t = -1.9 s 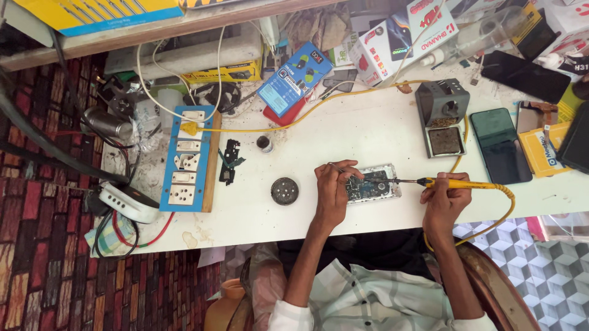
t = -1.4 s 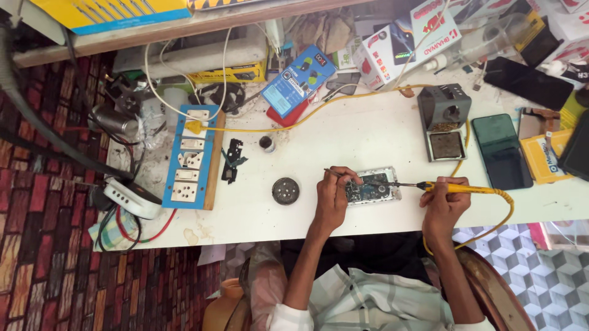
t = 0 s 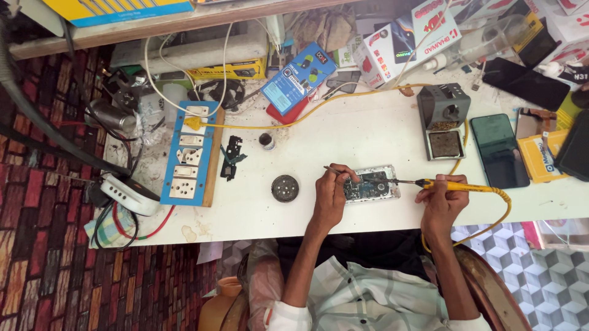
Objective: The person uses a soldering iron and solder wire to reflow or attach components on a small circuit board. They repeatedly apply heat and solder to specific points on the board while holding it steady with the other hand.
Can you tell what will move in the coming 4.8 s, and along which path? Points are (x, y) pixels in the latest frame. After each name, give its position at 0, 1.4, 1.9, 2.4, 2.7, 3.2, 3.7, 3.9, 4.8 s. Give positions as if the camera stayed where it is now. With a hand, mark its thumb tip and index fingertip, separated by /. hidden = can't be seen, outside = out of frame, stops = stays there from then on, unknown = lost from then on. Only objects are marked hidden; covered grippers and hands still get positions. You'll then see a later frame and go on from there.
metal tweezers: (341, 172) (343, 173) (328, 179) (335, 181) (343, 183) (345, 180) (353, 178) (356, 176) (343, 170)
left hand: (344, 169)/(353, 175) (346, 172)/(354, 177) (345, 182)/(329, 179) (357, 204)/(338, 170) (359, 204)/(345, 173) (357, 194)/(348, 167) (350, 200)/(342, 174) (349, 199)/(344, 177) (342, 201)/(330, 167)
right hand: (440, 175)/(441, 182) (444, 176)/(445, 182) (445, 176)/(444, 185) (444, 175)/(445, 183) (442, 174)/(442, 181) (446, 175)/(444, 185) (453, 178)/(451, 186) stops

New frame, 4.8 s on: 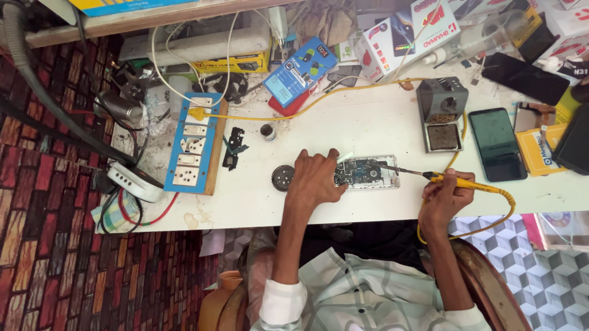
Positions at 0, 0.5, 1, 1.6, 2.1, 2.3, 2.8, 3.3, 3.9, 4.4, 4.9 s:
yellow soldering iron: (449, 179) (446, 178) (445, 178) (445, 179) (445, 178) (445, 179) (446, 178) (446, 181) (441, 177) (437, 176) (436, 175)
left hand: (342, 190)/(330, 157) (337, 149)/(345, 161) (338, 154)/(343, 158) (335, 159)/(340, 159) (341, 160)/(345, 156) (337, 160)/(345, 157) (340, 160)/(348, 159) (339, 158)/(346, 157) (341, 161)/(346, 157) stops
right hand: (452, 170)/(450, 177) (448, 169)/(449, 178) (446, 169)/(447, 178) (447, 169)/(448, 178) (447, 169)/(449, 177) (447, 169)/(448, 178) (447, 168)/(449, 177) (450, 169)/(448, 178) (442, 165)/(440, 177) (435, 167)/(434, 174) (436, 166)/(435, 172)

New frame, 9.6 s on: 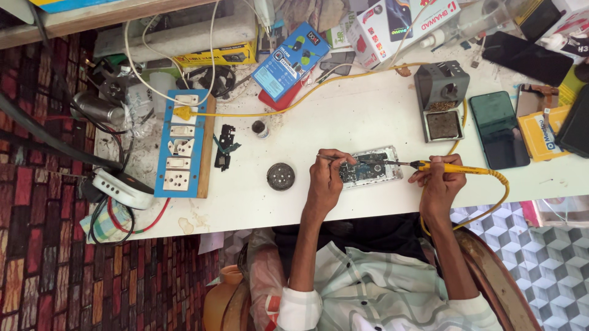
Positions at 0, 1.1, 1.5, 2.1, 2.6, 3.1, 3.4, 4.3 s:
right hand: (437, 157)/(435, 163) (445, 161)/(446, 168) (438, 166)/(439, 173) (439, 167)/(440, 174) (447, 162)/(447, 171) (441, 160)/(442, 170) stops

